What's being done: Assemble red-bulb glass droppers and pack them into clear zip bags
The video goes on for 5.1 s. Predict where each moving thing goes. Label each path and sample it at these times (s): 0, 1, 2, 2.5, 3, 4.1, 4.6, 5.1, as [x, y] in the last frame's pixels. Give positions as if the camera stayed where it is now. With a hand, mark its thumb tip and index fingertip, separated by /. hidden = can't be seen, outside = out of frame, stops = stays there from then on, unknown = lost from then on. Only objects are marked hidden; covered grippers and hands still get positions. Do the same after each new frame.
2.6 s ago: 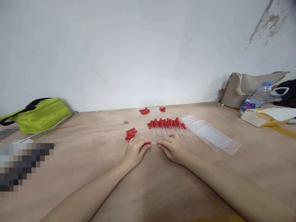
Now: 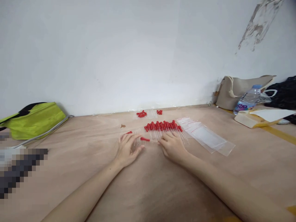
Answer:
red rubber bulb: [145, 139] [146, 129] stops
clear glass dropper tube: [154, 141] hidden hidden [150, 137] [150, 137] [150, 137] [150, 137] hidden
red rubber bulb: hidden hidden [127, 134] [140, 140] [145, 145] [144, 154] [144, 152] [160, 126]
clear glass dropper tube: hidden hidden hidden [160, 142] [153, 145] [152, 152] [151, 152] hidden
left hand: [142, 145]/[141, 137] [130, 139]/[130, 138] [127, 137]/[125, 137] [139, 142]/[142, 141] [146, 147]/[146, 146] [150, 155]/[150, 155] [148, 154]/[148, 152] [124, 136]/[124, 134]
right hand: [160, 142]/[160, 144] [151, 132]/[154, 134] [143, 135]/[145, 136] [164, 144]/[161, 142] [160, 148]/[156, 146] [158, 151]/[154, 154] [157, 152]/[156, 153] [159, 128]/[159, 128]

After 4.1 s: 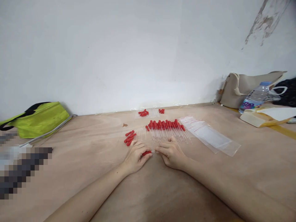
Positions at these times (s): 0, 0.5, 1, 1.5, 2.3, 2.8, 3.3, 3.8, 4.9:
red rubber bulb: [147, 153] [146, 151] [162, 125] [155, 125] hidden hidden hidden hidden hidden
red rubber bulb: hidden hidden hidden [128, 135] [129, 136] [147, 143] [146, 144] [148, 150] [176, 120]
clear glass dropper tube: hidden hidden hidden hidden hidden [158, 139] [154, 144] [155, 148] [179, 127]
left hand: [152, 154]/[152, 154] [150, 153]/[150, 151] [126, 135]/[126, 133] [132, 135]/[130, 134] [132, 135]/[132, 134] [145, 144]/[147, 139] [147, 145]/[150, 146] [150, 151]/[152, 153] [135, 138]/[135, 133]
right hand: [161, 151]/[156, 153] [159, 151]/[158, 152] [161, 127]/[162, 127] [154, 129]/[155, 130] [146, 133]/[148, 134] [164, 142]/[159, 140] [161, 146]/[155, 145] [163, 148]/[157, 149] [177, 127]/[176, 127]

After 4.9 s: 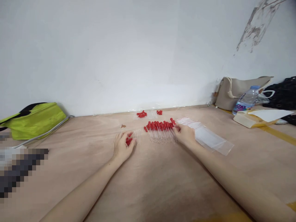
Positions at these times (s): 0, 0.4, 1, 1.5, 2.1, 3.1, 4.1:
red rubber bulb: hidden [126, 135] [125, 132] [121, 131] [147, 146] [148, 151] [145, 150]
clear glass dropper tube: hidden hidden hidden hidden [157, 143] [155, 150] [152, 150]
left hand: [134, 139]/[133, 134] [123, 134]/[122, 135] [125, 133]/[125, 134] [120, 132]/[122, 130] [147, 148]/[149, 145] [149, 151]/[152, 154] [148, 150]/[150, 151]
right hand: [175, 128]/[174, 129] [173, 129]/[174, 127] [140, 134]/[143, 136] [141, 133]/[143, 134] [162, 146]/[158, 144] [160, 150]/[157, 151] [157, 152]/[155, 152]

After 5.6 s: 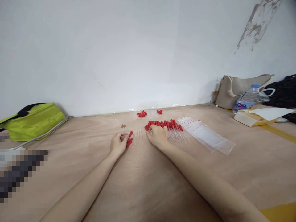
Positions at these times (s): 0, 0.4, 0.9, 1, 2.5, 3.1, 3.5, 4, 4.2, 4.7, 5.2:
red rubber bulb: hidden hidden [125, 127] [127, 127] [149, 151] [147, 149] [147, 151] [147, 148] [167, 127] [173, 123] hidden
clear glass dropper tube: hidden hidden [157, 137] [161, 140] [155, 151] [153, 149] [153, 150] [153, 148] hidden hidden hidden
right hand: [148, 131]/[150, 131] [143, 135]/[143, 132] [161, 141]/[157, 138] [165, 142]/[160, 141] [162, 150]/[160, 153] [158, 150]/[157, 151] [158, 152]/[157, 153] [157, 149]/[156, 151] [168, 131]/[167, 131] [171, 125]/[174, 126] [148, 138]/[149, 139]

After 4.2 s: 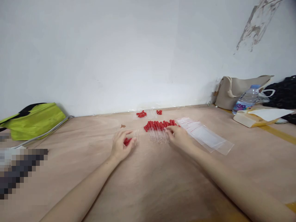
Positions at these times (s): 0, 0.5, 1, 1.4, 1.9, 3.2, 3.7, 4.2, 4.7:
red rubber bulb: [166, 128] [172, 123] hidden hidden hidden hidden hidden hidden hidden
red rubber bulb: hidden [124, 142] [124, 139] [124, 139] [128, 139] [145, 145] [147, 150] stops
left hand: [134, 138]/[133, 132] [125, 135]/[123, 136] [131, 139]/[130, 139] [131, 139]/[130, 141] [132, 136]/[134, 138] [146, 147]/[148, 146] [148, 151]/[150, 152] [148, 152]/[149, 154] [146, 152]/[153, 148]
right hand: [167, 131]/[166, 131] [171, 125]/[173, 126] [147, 138]/[148, 139] [139, 135]/[141, 134] [145, 138]/[147, 138] [160, 147]/[155, 146] [160, 147]/[155, 148] [159, 150]/[156, 152] [155, 150]/[155, 153]

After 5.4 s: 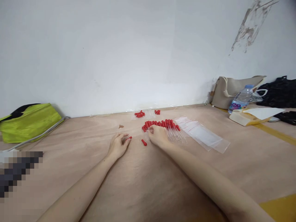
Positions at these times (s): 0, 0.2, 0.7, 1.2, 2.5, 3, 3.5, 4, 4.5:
red rubber bulb: [129, 138] [129, 138] [128, 138] [128, 139] [142, 144] [143, 146] [144, 149] [144, 151] [155, 123]
clear glass dropper tube: hidden hidden hidden hidden [150, 143] [150, 145] [151, 148] [150, 151] [159, 129]
left hand: [130, 138]/[129, 136] [130, 139]/[129, 136] [130, 139]/[130, 137] [129, 139]/[129, 137] [143, 146]/[144, 145] [144, 147]/[147, 147] [146, 150]/[148, 152] [147, 151]/[149, 153] [137, 140]/[134, 132]
right hand: [149, 130]/[150, 130] [145, 130]/[147, 129] [144, 133]/[145, 132] [141, 136]/[141, 137] [157, 145]/[154, 145] [157, 146]/[153, 146] [159, 148]/[155, 149] [156, 150]/[154, 152] [156, 130]/[155, 129]

